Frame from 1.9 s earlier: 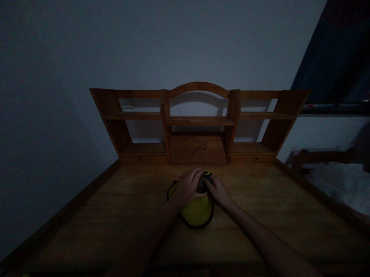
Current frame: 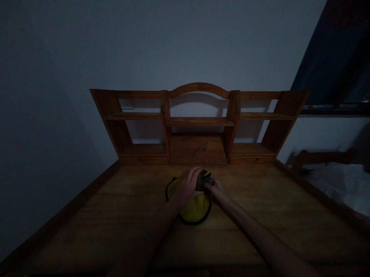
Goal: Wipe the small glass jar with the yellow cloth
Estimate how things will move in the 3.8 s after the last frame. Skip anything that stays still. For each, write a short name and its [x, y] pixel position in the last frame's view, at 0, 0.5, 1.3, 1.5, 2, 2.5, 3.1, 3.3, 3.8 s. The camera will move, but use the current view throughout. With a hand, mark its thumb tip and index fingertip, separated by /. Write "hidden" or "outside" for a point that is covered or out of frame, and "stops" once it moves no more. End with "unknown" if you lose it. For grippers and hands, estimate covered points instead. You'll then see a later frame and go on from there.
right hand: [203, 183]/[202, 178] [205, 181]/[204, 182] [207, 175]/[202, 176] [207, 176]/[202, 177] [211, 178]/[206, 178] [209, 177]/[206, 175] [208, 176]/[203, 175] stops

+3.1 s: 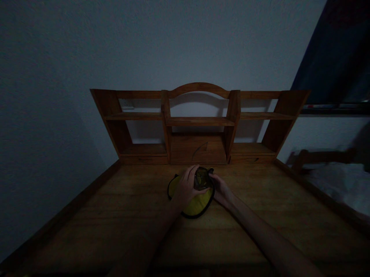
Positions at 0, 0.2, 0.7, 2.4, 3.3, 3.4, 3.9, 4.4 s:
yellow cloth with black trim: [193, 195] [193, 195] [193, 197] [193, 201] stops
left hand: [207, 188]/[200, 166] [207, 188]/[199, 166] [208, 189]/[201, 167] [206, 187]/[200, 167] [208, 193]/[207, 171] stops
right hand: [208, 175]/[204, 175] [208, 174]/[202, 173] [209, 173]/[202, 173] [206, 177]/[203, 177] [205, 181]/[201, 176] [205, 180]/[201, 176] [205, 180]/[202, 179] [206, 184]/[202, 175]

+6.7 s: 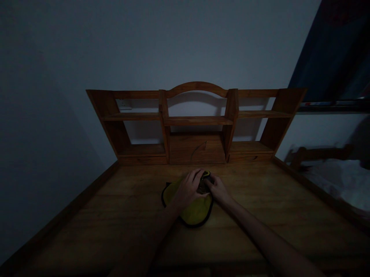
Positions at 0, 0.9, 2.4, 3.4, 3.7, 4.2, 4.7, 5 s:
small glass jar: [202, 184] [198, 176] [201, 180] stops
left hand: [209, 193]/[206, 170] [206, 184]/[196, 164] [207, 188]/[200, 167] stops
right hand: [204, 180]/[201, 175] [209, 173]/[203, 174] [208, 175]/[203, 174] [208, 176]/[203, 174] [210, 176]/[208, 174] [212, 177]/[212, 177] [210, 177]/[209, 175] [209, 176]/[206, 173]

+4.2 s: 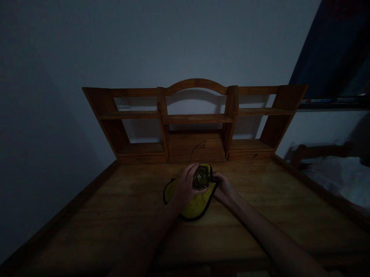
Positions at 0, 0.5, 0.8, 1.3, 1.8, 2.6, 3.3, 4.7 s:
small glass jar: [200, 177] [201, 178] [200, 178] [201, 178] [201, 181] [203, 184] [201, 181] [203, 180]
yellow cloth with black trim: [192, 196] [192, 196] [192, 196] [192, 197] [194, 199] [195, 200] [193, 199] [196, 188]
left hand: [207, 186]/[198, 165] [205, 186]/[200, 166] [205, 186]/[198, 166] [206, 187]/[199, 165] [209, 192]/[201, 168] [210, 193]/[205, 171] [207, 189]/[204, 169] [203, 188]/[204, 169]
right hand: [212, 176]/[211, 175] [210, 175]/[209, 174] [209, 175]/[206, 172] [208, 173]/[204, 171] [207, 173]/[202, 171] [204, 180]/[201, 174] [203, 180]/[201, 176] [205, 178]/[202, 171]

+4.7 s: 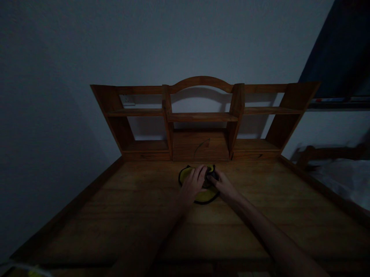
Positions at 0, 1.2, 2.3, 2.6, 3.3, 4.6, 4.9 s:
yellow cloth with black trim: [199, 186] [196, 188] [194, 187] [196, 189] stops

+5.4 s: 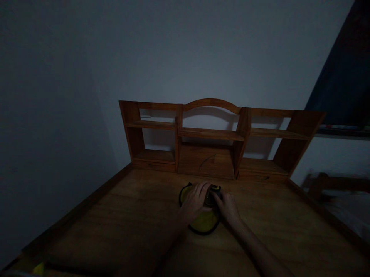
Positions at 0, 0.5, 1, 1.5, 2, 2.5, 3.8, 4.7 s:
left hand: [210, 206]/[211, 184] [208, 205]/[208, 183] [210, 206]/[211, 184] [213, 209]/[211, 185] [211, 208]/[207, 184] [214, 215]/[212, 189] [212, 204]/[204, 181] [212, 203]/[205, 182]

